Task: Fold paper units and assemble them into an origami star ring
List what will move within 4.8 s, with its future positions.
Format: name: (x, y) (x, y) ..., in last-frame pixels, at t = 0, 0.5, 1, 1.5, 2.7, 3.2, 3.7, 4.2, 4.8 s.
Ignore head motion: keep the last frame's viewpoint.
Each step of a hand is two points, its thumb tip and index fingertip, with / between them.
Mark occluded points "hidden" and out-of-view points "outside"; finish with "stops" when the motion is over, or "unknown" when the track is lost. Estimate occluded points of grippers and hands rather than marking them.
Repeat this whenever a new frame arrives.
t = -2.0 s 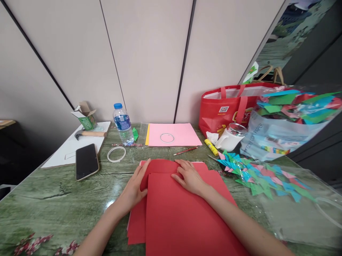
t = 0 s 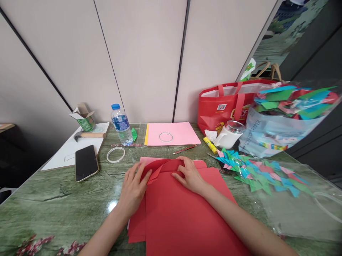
bunch of red paper sheets: (142, 205) (142, 205) (142, 205) (142, 203) (148, 192) (141, 172) (119, 143) (124, 145) (126, 145)
single red paper sheet: (188, 210) (188, 210) (188, 210) (188, 210) (193, 213) (193, 214) (183, 200) stops
left hand: (144, 180)/(152, 172) (145, 180)/(154, 173) (145, 180)/(152, 173) (144, 180)/(152, 173) (149, 176)/(150, 166) (123, 168)/(120, 162) (97, 162)/(94, 155) (101, 161)/(98, 153) (102, 161)/(97, 153)
right hand: (174, 174)/(179, 176) (174, 175)/(179, 175) (174, 175)/(179, 176) (174, 174)/(179, 176) (182, 171)/(185, 174) (188, 169)/(189, 172) (167, 166)/(171, 164) stops

